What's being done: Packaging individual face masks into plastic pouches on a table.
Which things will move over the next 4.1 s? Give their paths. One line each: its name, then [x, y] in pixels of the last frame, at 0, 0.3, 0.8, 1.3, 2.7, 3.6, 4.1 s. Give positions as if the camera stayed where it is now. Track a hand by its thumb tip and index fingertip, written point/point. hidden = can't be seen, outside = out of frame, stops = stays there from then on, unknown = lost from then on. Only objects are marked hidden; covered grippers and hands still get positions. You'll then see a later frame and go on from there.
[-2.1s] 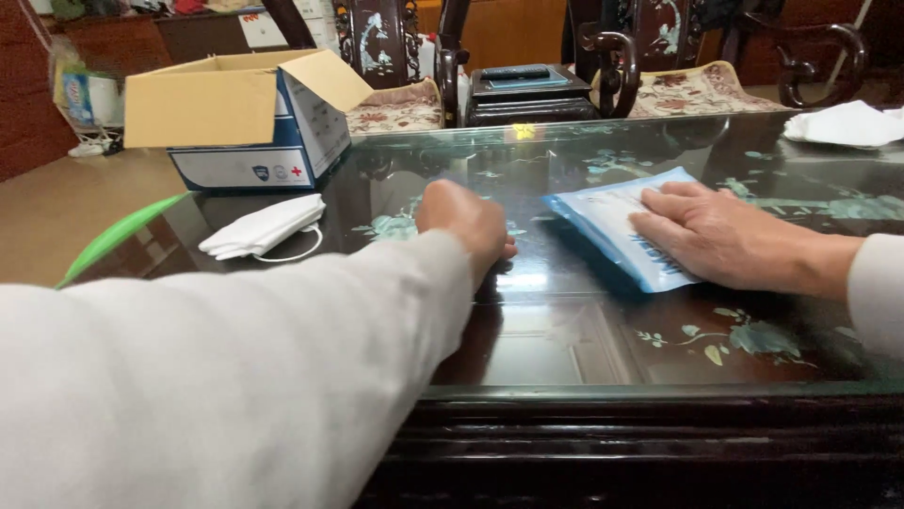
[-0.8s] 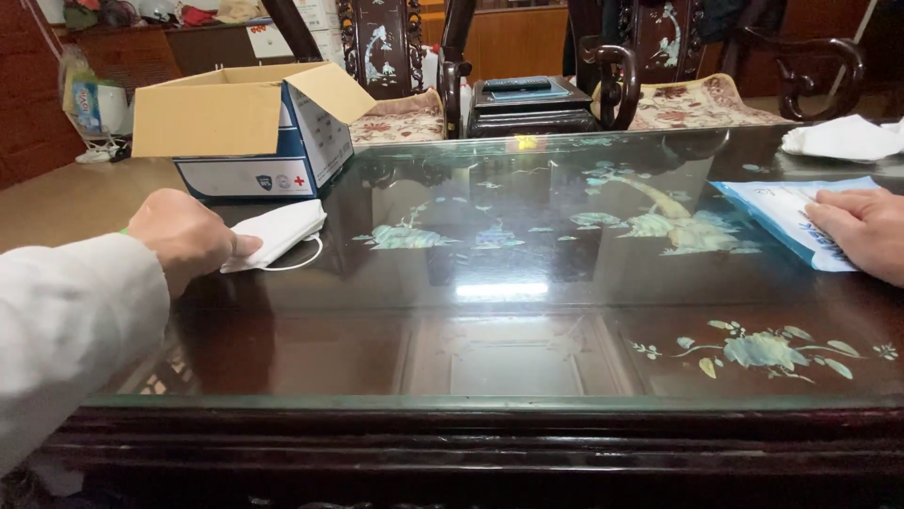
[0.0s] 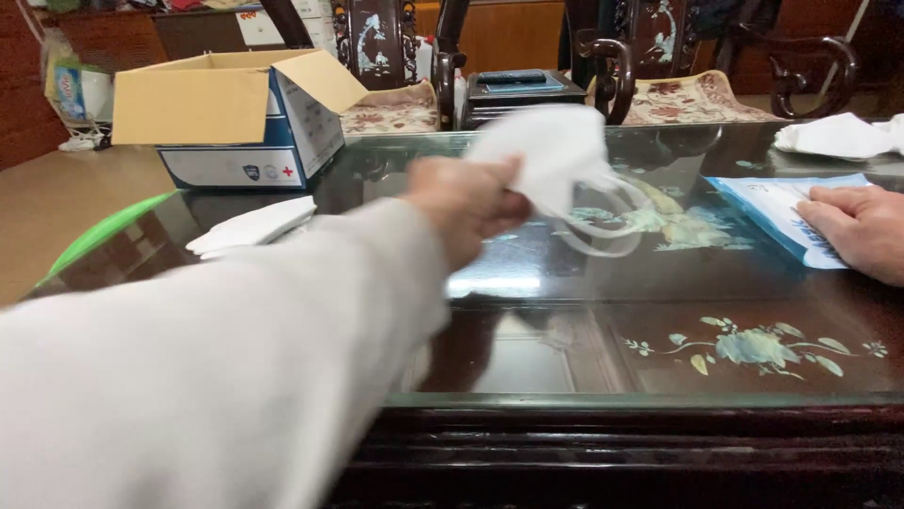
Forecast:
blue and white plastic mask pouch: [797, 216] [805, 220] [805, 220] [805, 220] [805, 220] [700, 210] [626, 240]
white folded face mask: [544, 156] [590, 190] [567, 185] [564, 173] [573, 214] [640, 207] [570, 231]
left hand: [514, 159]/[504, 179] [537, 217]/[562, 200] [564, 185]/[564, 205] [559, 212]/[571, 218] [557, 211]/[563, 208] [612, 206]/[620, 203] [550, 211]/[562, 192]
right hand: [801, 202]/[811, 195] [807, 182]/[846, 157] [586, 207]/[581, 211] [577, 202]/[577, 213] [757, 172]/[779, 159] [695, 181]/[693, 207] [597, 177]/[621, 216]

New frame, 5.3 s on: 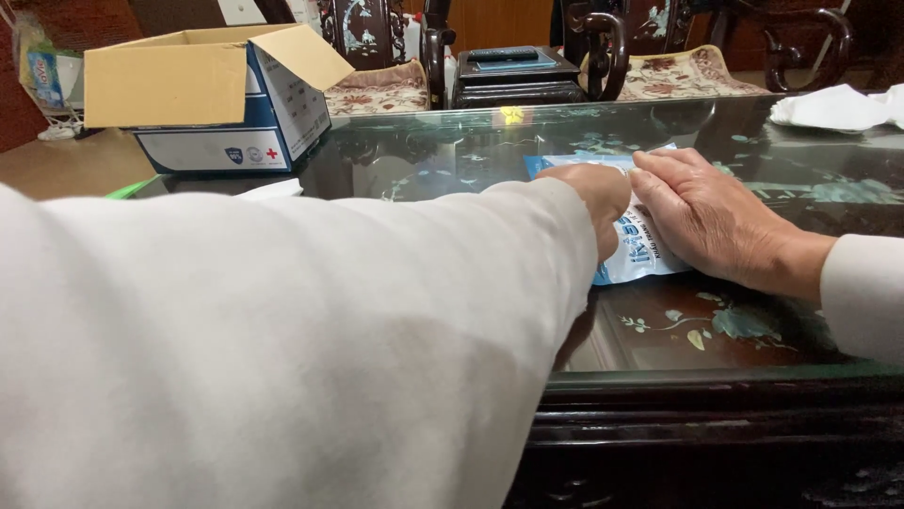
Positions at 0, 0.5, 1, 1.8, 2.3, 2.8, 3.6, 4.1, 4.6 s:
blue and white plastic mask pouch: [630, 223] [616, 221] [734, 193] [780, 192] [786, 191] [805, 166] stops
white folded face mask: [271, 189] [271, 189] [271, 189] [240, 203] [309, 110] [586, 164] [542, 148] [558, 176] [562, 186]
left hand: [593, 235]/[596, 233] [544, 211]/[543, 218] [477, 202]/[494, 198] [236, 230]/[194, 233] [300, 128]/[284, 138] [547, 176]/[541, 186] [550, 193]/[563, 204] [533, 193]/[552, 180] [551, 185]/[544, 178]
right hand: [636, 173]/[624, 165] [607, 197]/[603, 195] [736, 181]/[737, 188] [787, 173]/[795, 168] [786, 171]/[797, 167] [749, 93]/[742, 113] [565, 181]/[560, 196] [584, 185]/[567, 193] [599, 165]/[601, 171]

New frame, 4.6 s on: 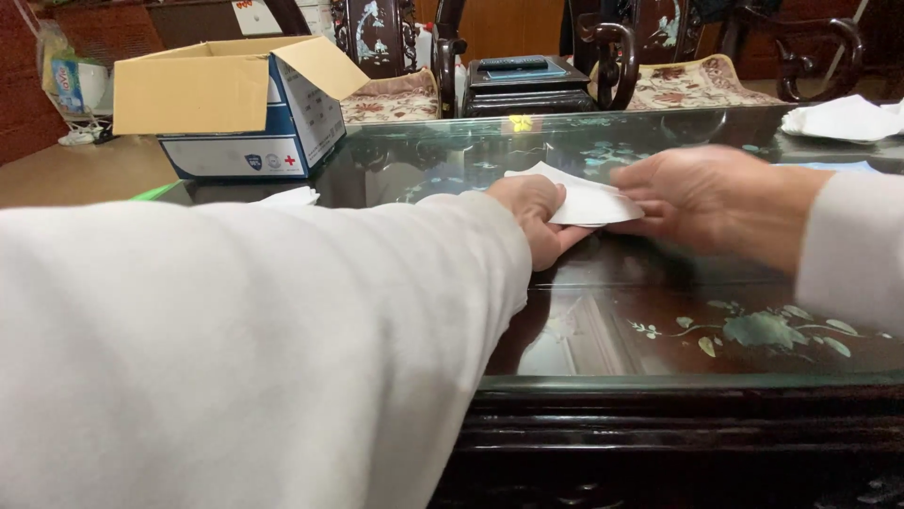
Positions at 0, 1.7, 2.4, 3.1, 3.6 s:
blue and white plastic mask pouch: [831, 168] [617, 220] [629, 225] [636, 227] [621, 219]
white folded face mask: [579, 198] [575, 220] hidden hidden hidden
left hand: [564, 195]/[557, 188] [570, 188]/[603, 186] [597, 239]/[609, 216] [562, 258]/[579, 257] [468, 204]/[486, 206]
right hand: [613, 176]/[614, 182] [619, 179]/[625, 199] [636, 184]/[626, 164] [634, 194]/[603, 190] [616, 205]/[612, 201]

